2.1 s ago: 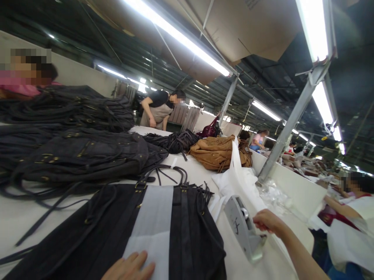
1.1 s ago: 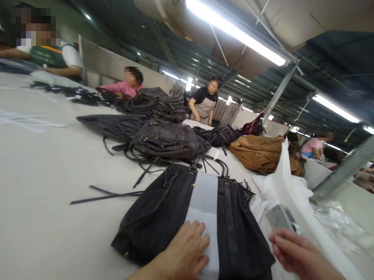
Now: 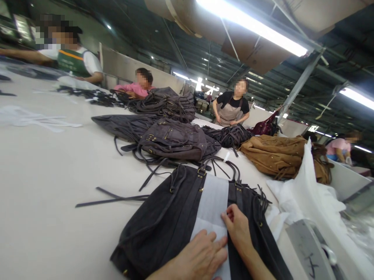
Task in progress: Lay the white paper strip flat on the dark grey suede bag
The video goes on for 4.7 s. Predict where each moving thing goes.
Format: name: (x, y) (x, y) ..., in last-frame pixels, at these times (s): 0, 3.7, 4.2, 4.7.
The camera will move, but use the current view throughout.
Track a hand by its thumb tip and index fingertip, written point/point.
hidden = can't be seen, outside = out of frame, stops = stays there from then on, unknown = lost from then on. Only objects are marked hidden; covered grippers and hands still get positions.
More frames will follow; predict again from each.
piece of clear tape: hidden outside (272, 262) (200, 222)
left hand: outside/(223, 260) (217, 257)/(230, 247) outside/(217, 270) (215, 272)/(210, 273)
right hand: (224, 213)/(226, 215) outside unknown

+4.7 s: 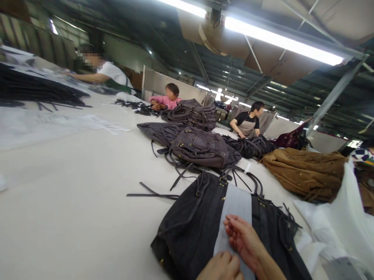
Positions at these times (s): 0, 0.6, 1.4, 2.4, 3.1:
piece of clear tape: (225, 225) (222, 227) (225, 218) (224, 213) (225, 219)
left hand: (238, 279)/(233, 279) (242, 278)/(237, 273) (243, 278)/(236, 274) (241, 272)/(236, 265) (193, 190)/(193, 191)
right hand: (229, 217)/(228, 218) (226, 218)/(225, 217) (225, 210)/(224, 217) (221, 218)/(227, 201) (235, 227)/(228, 228)

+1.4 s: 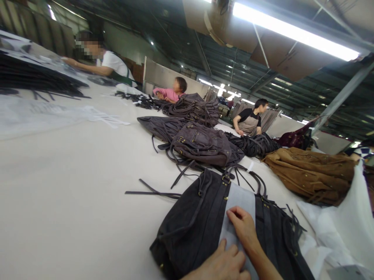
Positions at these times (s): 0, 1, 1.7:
left hand: outside/(239, 279) (244, 276)/(238, 268) (196, 190)/(196, 192)
right hand: (228, 211)/(227, 218) (224, 218)/(230, 201) (242, 234)/(232, 232)

